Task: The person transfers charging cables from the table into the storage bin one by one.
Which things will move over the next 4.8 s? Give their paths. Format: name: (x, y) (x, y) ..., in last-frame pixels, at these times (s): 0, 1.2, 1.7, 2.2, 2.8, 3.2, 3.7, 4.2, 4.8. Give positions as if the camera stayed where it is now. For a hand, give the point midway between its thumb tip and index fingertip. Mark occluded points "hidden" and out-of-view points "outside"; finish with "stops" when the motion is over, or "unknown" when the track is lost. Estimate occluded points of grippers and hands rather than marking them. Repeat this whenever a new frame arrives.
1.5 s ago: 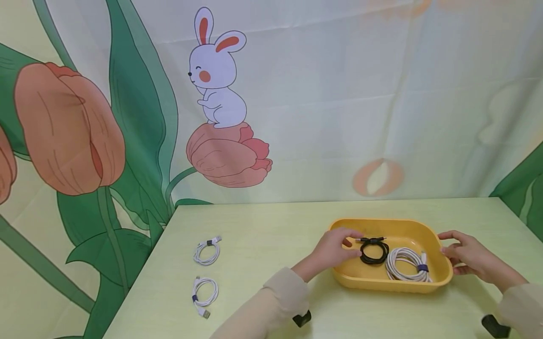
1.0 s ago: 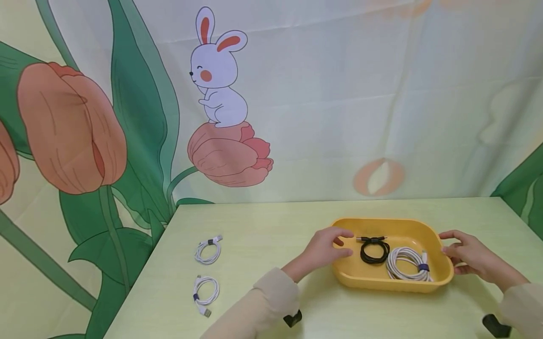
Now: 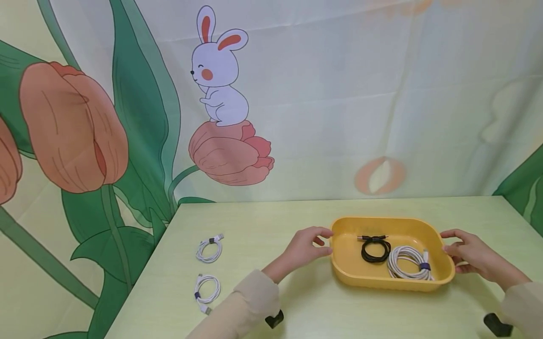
left hand: (320, 234) (303, 238) (296, 238) (293, 241) (288, 243) (285, 245) (279, 245) (274, 248) (267, 249)

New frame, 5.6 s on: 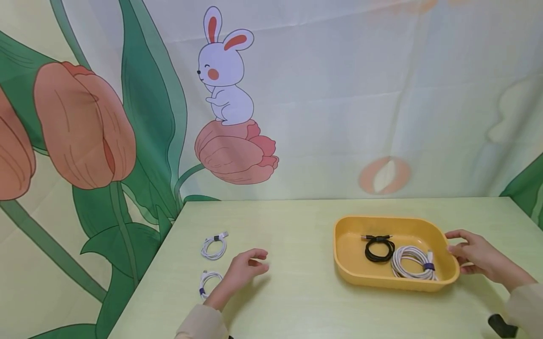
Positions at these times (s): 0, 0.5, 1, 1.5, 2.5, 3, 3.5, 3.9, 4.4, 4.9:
left hand: (262, 250) (256, 248) (251, 247) (243, 247) (228, 248) (221, 250) (217, 252) (213, 254) (211, 257) (208, 259)

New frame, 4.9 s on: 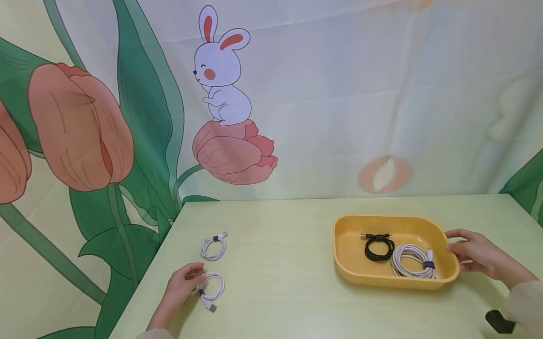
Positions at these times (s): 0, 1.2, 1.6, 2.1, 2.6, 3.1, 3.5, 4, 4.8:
coiled white cable with purple strap: (212, 288) (212, 288) (212, 288) (214, 286) (214, 283) (213, 283) (214, 282) (216, 282) (225, 276)
left hand: (207, 259) (206, 264) (206, 265) (206, 265) (205, 264) (204, 263) (205, 261) (207, 259) (217, 254)

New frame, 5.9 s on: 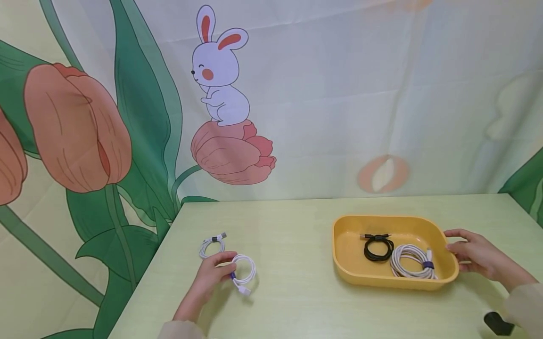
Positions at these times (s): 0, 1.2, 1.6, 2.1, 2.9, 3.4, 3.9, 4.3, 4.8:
coiled white cable with purple strap: (243, 271) (256, 270) (262, 265) (272, 263) (289, 254) (299, 251) (308, 246) (316, 245) (330, 244)
left hand: (235, 249) (246, 248) (251, 244) (260, 243) (275, 234) (284, 232) (291, 228) (298, 227) (310, 227)

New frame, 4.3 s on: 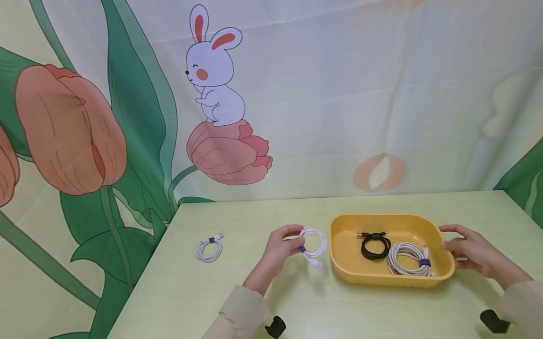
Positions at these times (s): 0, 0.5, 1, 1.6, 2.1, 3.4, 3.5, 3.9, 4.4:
coiled white cable with purple strap: (313, 244) (327, 243) (338, 245) (348, 244) (356, 244) (370, 247) stops
left hand: (295, 226) (307, 226) (317, 227) (325, 227) (332, 227) (345, 230) (345, 231) stops

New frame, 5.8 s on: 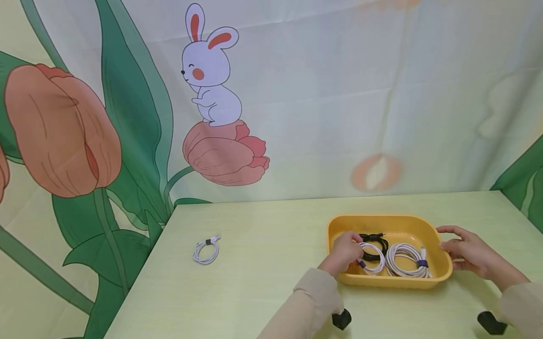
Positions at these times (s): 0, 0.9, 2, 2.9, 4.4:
left hand: (345, 241) (344, 244) (347, 248) (350, 247) (355, 249)

